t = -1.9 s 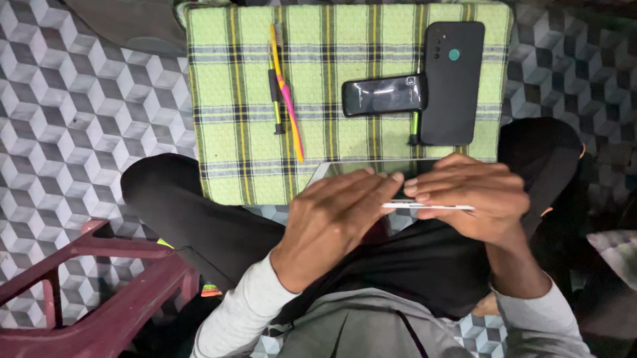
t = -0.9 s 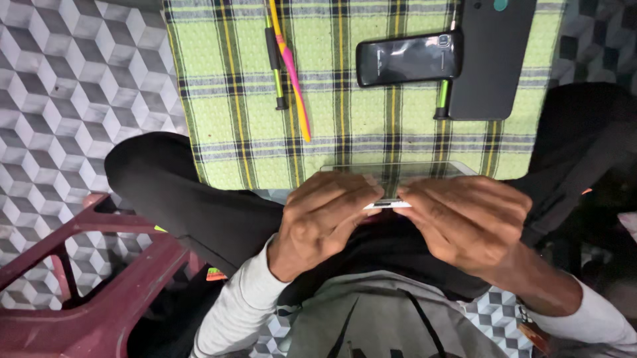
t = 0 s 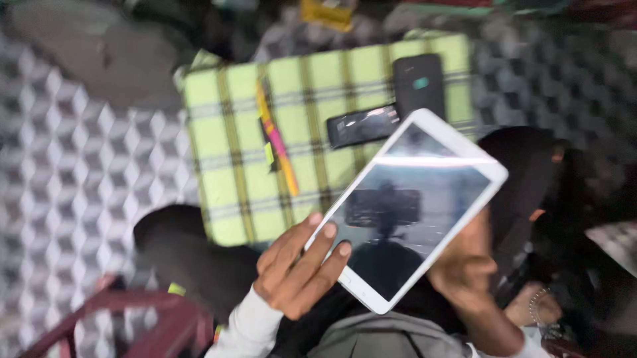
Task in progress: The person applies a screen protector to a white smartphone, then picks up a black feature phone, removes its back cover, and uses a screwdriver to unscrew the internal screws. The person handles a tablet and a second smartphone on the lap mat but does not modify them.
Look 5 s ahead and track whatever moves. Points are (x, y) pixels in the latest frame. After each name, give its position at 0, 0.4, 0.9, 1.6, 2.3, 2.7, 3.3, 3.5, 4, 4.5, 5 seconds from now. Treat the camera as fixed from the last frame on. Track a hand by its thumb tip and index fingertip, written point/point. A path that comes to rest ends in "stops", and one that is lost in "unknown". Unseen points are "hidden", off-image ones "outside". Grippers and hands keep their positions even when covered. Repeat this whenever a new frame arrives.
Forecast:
white tablet with cracked screen: (406, 209) (524, 221) outside (512, 207) (300, 148) (188, 136) (208, 139) (211, 139) (207, 135) (127, 154) (191, 144)
black feature phone: (363, 125) (363, 125) (365, 133) (336, 134) (333, 136) stops
left hand: (340, 248)/(343, 242) (394, 253)/(396, 225) (363, 162)/(360, 113) (353, 167)/(329, 133) (286, 186)/(277, 162) (162, 172)/(155, 158) (180, 157)/(173, 155) (212, 155)/(162, 143) (245, 165)/(183, 134) (72, 210)/(133, 143) (226, 175)/(169, 148)
right hand: (505, 272)/(461, 178) (630, 250)/(529, 181) outside (580, 236)/(511, 177) (402, 197)/(387, 184) (404, 194)/(397, 186) (341, 137)/(336, 123) (340, 146)/(336, 131) (341, 159)/(337, 141) (346, 154)/(340, 137) (353, 153)/(350, 137)

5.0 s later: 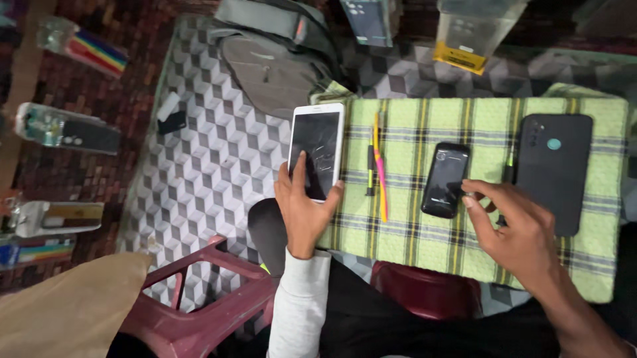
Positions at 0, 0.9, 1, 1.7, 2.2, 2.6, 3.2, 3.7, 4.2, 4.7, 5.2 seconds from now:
white tablet with cracked screen: (316, 152) (328, 144) stops
black and green screwdriver: (371, 164) hidden hidden (364, 144) (388, 167) (460, 183) (479, 180) (529, 166) (535, 161) (504, 166) (424, 204)
left hand: (338, 186)/(301, 154) (386, 175)/(374, 150) (379, 169)/(368, 146) (372, 170)/(366, 144) (391, 177)/(391, 156) (404, 178)/(397, 165) (383, 170)/(379, 163) outside outside outside (422, 211)/(432, 186)
right hand: (468, 200)/(469, 183) (534, 174)/(539, 160) (524, 176)/(530, 164) (422, 219)/(422, 192) (414, 227)/(432, 180) (452, 209)/(461, 166) (471, 206)/(484, 166) (514, 195)/(529, 154) (518, 190)/(529, 153) (493, 194)/(497, 163) (422, 239)/(424, 195)

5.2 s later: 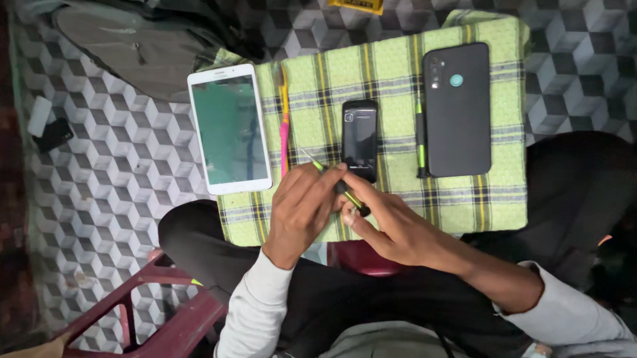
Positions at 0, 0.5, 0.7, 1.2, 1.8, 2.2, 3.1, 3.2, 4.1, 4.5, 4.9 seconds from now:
black feature phone: (359, 140) (359, 140) (360, 146) (357, 143) (358, 149) (354, 148) (352, 170) (361, 163) (369, 159) (359, 154) (360, 154)
black and green screwdriver: (336, 184) (272, 180) (270, 177) (270, 175) (291, 165) (284, 158) stops
left hand: (340, 190)/(339, 164) (291, 167)/(281, 154) (284, 162)/(277, 152) (289, 156)/(276, 151) (294, 181)/(303, 142) (296, 171)/(298, 148) (329, 192)/(317, 149) (334, 198)/(328, 155) (345, 207)/(341, 170) (338, 201)/(336, 164) (339, 202)/(336, 165)
right hand: (347, 218)/(341, 170) (351, 206)/(357, 162) (356, 197)/(354, 164) (346, 200)/(357, 157) (359, 183)/(370, 129) (392, 164)/(358, 138) (359, 191)/(353, 176) (365, 185)/(358, 168) (369, 183)/(364, 163) (375, 187)/(365, 155) (368, 196)/(360, 157)

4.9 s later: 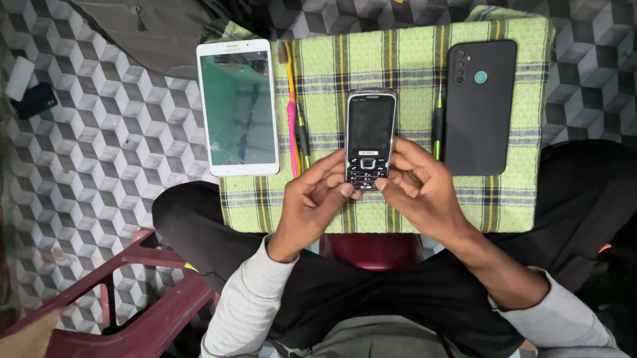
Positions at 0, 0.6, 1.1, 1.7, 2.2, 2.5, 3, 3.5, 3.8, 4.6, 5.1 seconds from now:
black feature phone: (369, 140) (378, 139) (378, 147) (395, 144) (389, 154) (379, 165) (356, 174) (380, 161) (396, 156) stops
left hand: (349, 188)/(348, 149) (364, 191)/(353, 154) (380, 203)/(383, 182) (358, 192)/(358, 180) (346, 189)/(339, 177) (359, 192)/(337, 161) (357, 197)/(340, 160) (362, 204)/(355, 158) (380, 206)/(380, 172) (366, 204)/(374, 168) (366, 211)/(369, 172)
right hand: (379, 183)/(373, 142) (381, 182)/(394, 121) (404, 155)/(357, 140) (418, 148)/(369, 137) (419, 150)/(374, 144) (410, 161)/(367, 152) (362, 209)/(366, 147) (392, 172)/(381, 140) (401, 154)/(387, 133) (391, 169)/(412, 123) (384, 174)/(403, 119)

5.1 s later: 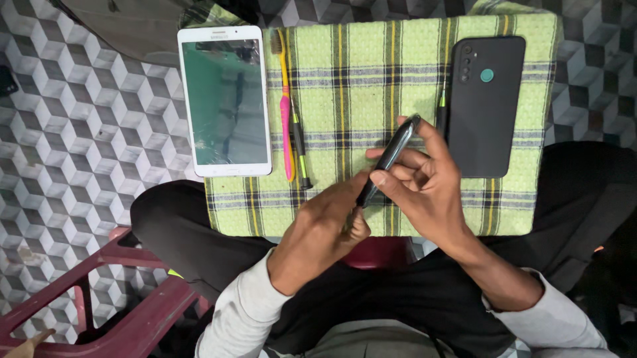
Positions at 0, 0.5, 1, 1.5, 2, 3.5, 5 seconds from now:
black feature phone: (388, 160) (392, 162) (394, 161) (398, 159) (401, 155) (397, 165) (392, 151)
left hand: (360, 215)/(364, 174) (362, 214)/(368, 170) (357, 209)/(365, 169) (361, 205)/(368, 172) (359, 202)/(368, 174) (369, 205)/(373, 179) (366, 197)/(366, 168)
right hand: (379, 175)/(400, 117) (385, 174)/(398, 117) (386, 173)/(394, 115) (397, 173)/(392, 113) (387, 188)/(397, 108) (395, 209)/(381, 120) (385, 202)/(385, 117)

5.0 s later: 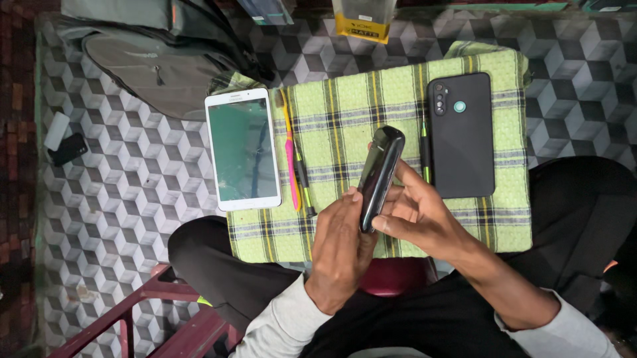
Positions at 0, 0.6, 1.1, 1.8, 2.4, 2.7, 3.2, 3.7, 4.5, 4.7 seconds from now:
left hand: (361, 220)/(355, 194) (357, 222)/(358, 190) (352, 218)/(363, 183) (353, 215)/(361, 186) (352, 214)/(359, 183) (353, 217)/(362, 188) (355, 222)/(363, 189) stops
right hand: (378, 223)/(376, 150) (378, 218)/(374, 150) (380, 213)/(379, 152) (382, 213)/(371, 157) (387, 199)/(369, 159) (391, 193)/(366, 166) (391, 193)/(362, 169) (390, 193)/(362, 170) (387, 203)/(363, 168) (386, 204)/(366, 166)

